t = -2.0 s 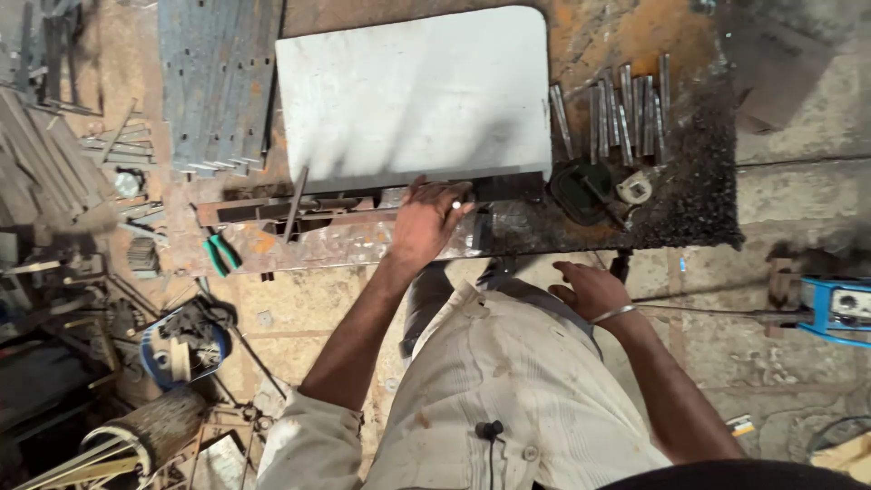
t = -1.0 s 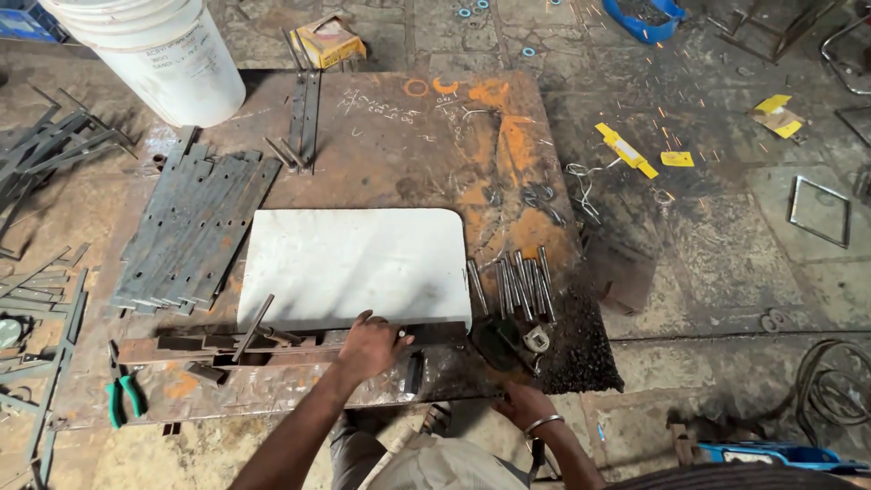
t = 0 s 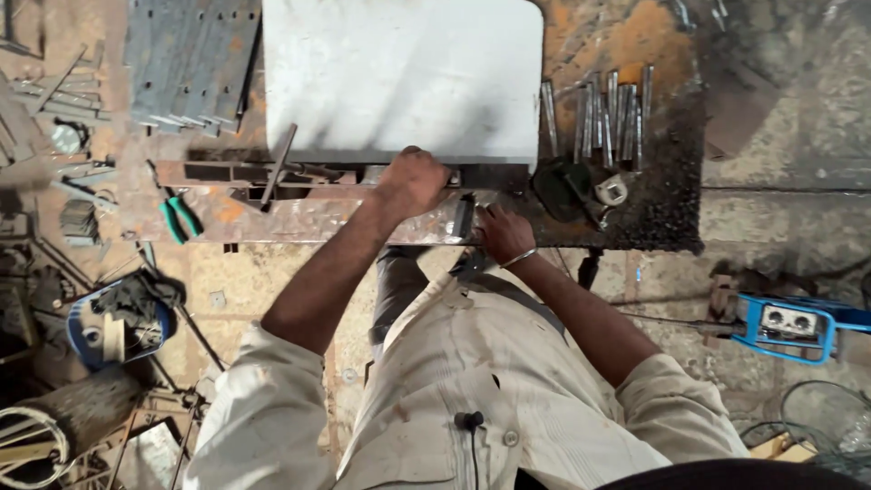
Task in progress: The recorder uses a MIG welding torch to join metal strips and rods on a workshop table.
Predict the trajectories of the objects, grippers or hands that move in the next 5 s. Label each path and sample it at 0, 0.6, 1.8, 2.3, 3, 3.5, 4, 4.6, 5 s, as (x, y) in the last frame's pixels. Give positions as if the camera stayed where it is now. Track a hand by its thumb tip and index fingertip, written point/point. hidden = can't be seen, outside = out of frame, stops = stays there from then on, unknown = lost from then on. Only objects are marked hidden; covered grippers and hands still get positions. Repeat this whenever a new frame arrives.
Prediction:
black MIG welding torch: (588, 269) hidden hidden (580, 260) (570, 250) (545, 313) (479, 287) (478, 257) (473, 250)
left hand: (449, 194)/(432, 186) (427, 188)/(423, 191) (442, 188)/(436, 180) (446, 197)/(430, 179) (443, 176)/(416, 172) (450, 166)/(443, 169) (447, 172)/(449, 164) (451, 167)/(462, 154) (452, 170)/(464, 159)
right hand: (473, 230)/(479, 209) (481, 215)/(488, 196) (557, 238)/(569, 226) (563, 267)/(570, 263) (552, 262)/(562, 258) (530, 324)/(540, 323) (474, 296)/(470, 303) (472, 259)/(464, 275) (469, 252)/(459, 268)

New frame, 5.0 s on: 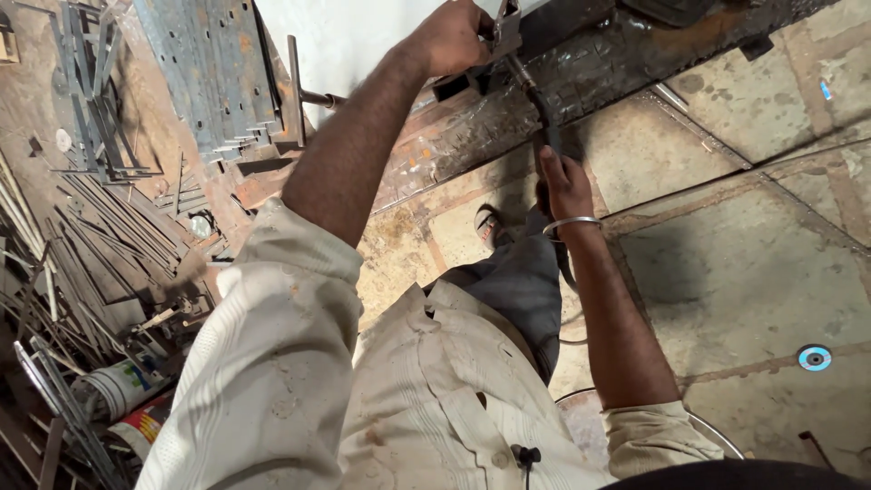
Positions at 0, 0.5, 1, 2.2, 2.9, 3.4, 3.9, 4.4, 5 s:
black MIG welding torch: (550, 137) (548, 140) (542, 142) (619, 209) outside outside outside outside outside
left hand: (484, 57)/(494, 36) (484, 56)/(496, 34) (505, 56)/(491, 28) (483, 52)/(487, 41) (446, 95)/(421, 68) (452, 93)/(426, 69) (447, 97)/(417, 52) (451, 102)/(420, 50) (453, 92)/(419, 58)
right hand: (548, 146)/(545, 175) (545, 147)/(542, 176) (537, 149)/(538, 180) (616, 228)/(604, 240) outside outside outside outside outside

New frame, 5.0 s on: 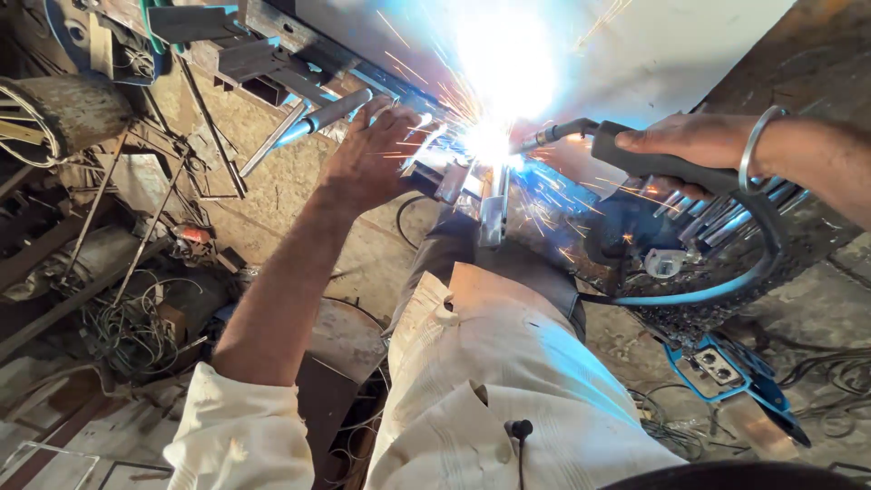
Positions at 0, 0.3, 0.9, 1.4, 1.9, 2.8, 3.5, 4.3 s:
black MIG welding torch: (616, 144) (623, 140) (612, 142) (614, 147) (617, 159) (613, 189) (601, 211) (596, 225)
left hand: (424, 188)/(432, 123) (418, 184)/(439, 121) (424, 182)/(435, 120) (424, 183)/(435, 120) (428, 184)/(435, 118) (424, 186)/(440, 107) (432, 185)/(437, 113) (421, 190)/(437, 114)
right hand: (620, 142)/(646, 185) (636, 145)/(644, 143) (611, 139)/(637, 177) (611, 145)/(639, 184) (619, 155)/(641, 195) (619, 188)/(628, 226) (610, 214)/(611, 248) (597, 230)/(598, 254)

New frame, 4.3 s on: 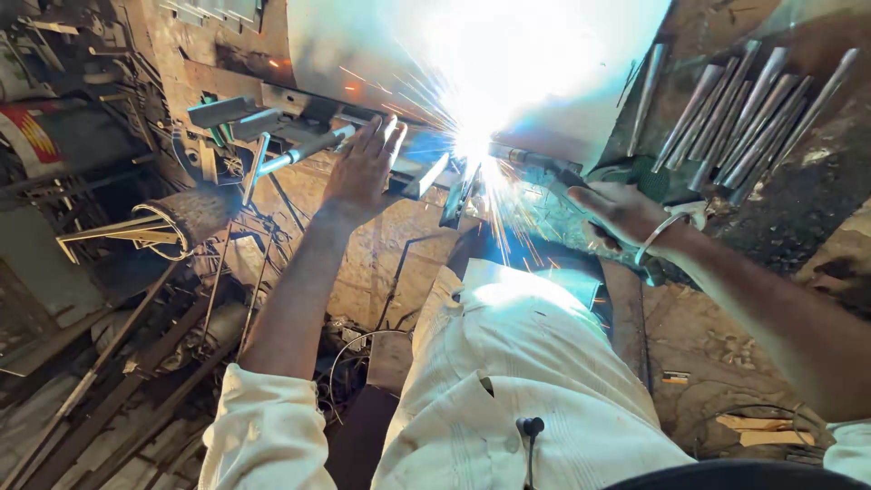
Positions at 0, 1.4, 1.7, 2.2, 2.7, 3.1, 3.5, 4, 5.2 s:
black MIG welding torch: (574, 188) (562, 216) (557, 219) (547, 223) (537, 231) (529, 240) (525, 242) (520, 247) (509, 246)
left hand: (407, 195)/(400, 125) (404, 191)/(398, 124) (396, 197)/(399, 125) (395, 192)/(396, 121) (405, 185)/(395, 114) (412, 174)/(401, 103) (418, 171)/(401, 101) (419, 174)/(403, 115) (425, 173)/(407, 120)
right hand: (573, 191)/(589, 217) (557, 226)/(576, 239) (553, 229)/(561, 243) (545, 236)/(552, 245) (529, 245)/(536, 259) (519, 254)/(529, 266) (515, 255)/(526, 265) (508, 260)/(518, 263) (496, 261)/(508, 264)

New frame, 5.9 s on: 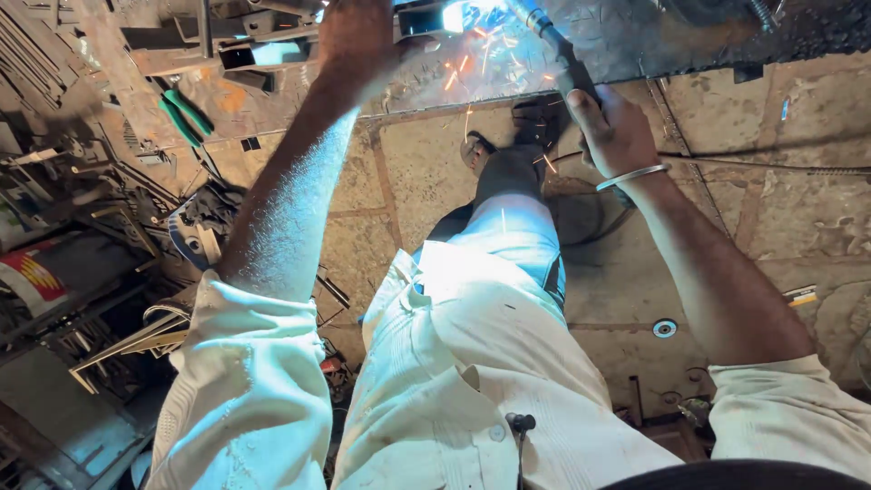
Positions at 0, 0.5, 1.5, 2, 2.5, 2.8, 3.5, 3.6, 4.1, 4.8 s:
black MIG welding torch: (574, 78) (571, 84) (560, 119) (507, 140) (450, 118) (452, 97) (454, 93) (451, 98) (453, 101) (453, 115)
right hand: (572, 93)/(578, 119) (565, 97)/(571, 118) (558, 146)/(561, 144) (498, 174)/(521, 158) (443, 142)/(477, 129) (445, 127)/(480, 117) (442, 122)/(479, 125) (442, 124)/(478, 126) (441, 125)/(479, 125) (446, 140)/(475, 138)

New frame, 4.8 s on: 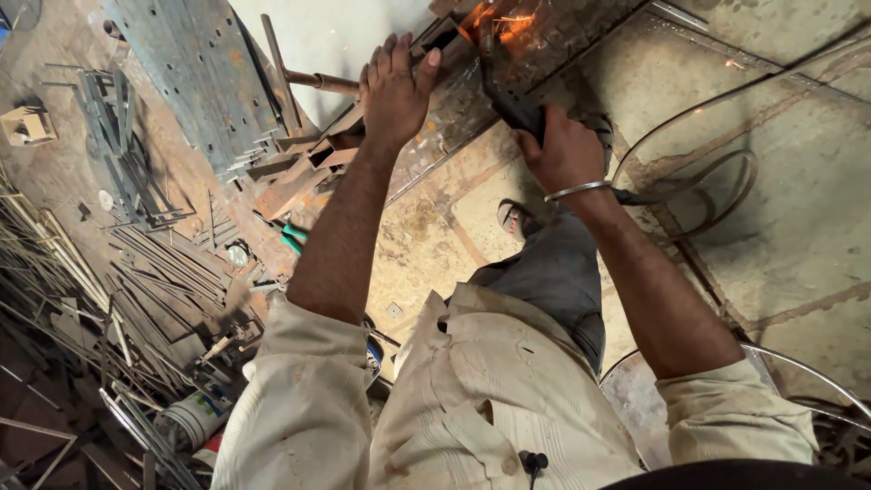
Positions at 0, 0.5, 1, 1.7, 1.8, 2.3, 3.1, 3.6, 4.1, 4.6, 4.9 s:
black MIG welding torch: (514, 108) (509, 87) (513, 85) (514, 86) (515, 88) (516, 87) (516, 87) (518, 86) (519, 85) (526, 84) (564, 85)
left hand: (434, 57)/(406, 33) (435, 58)/(404, 36) (433, 59)/(402, 46) (431, 60)/(404, 53) (431, 60)/(402, 49) (431, 61)/(397, 43) (429, 59)/(403, 54) (430, 60)/(400, 50) (429, 58)/(402, 51) (429, 58)/(399, 39) (430, 58)/(399, 36)
right hand: (518, 132)/(545, 117) (510, 114)/(543, 106) (512, 111)/(548, 94) (515, 111)/(551, 92) (515, 111)/(549, 94) (516, 111)/(548, 95) (518, 109)/(548, 97) (519, 109)/(549, 99) (521, 109)/(548, 95) (526, 106)/(553, 89) (554, 109)/(589, 82)

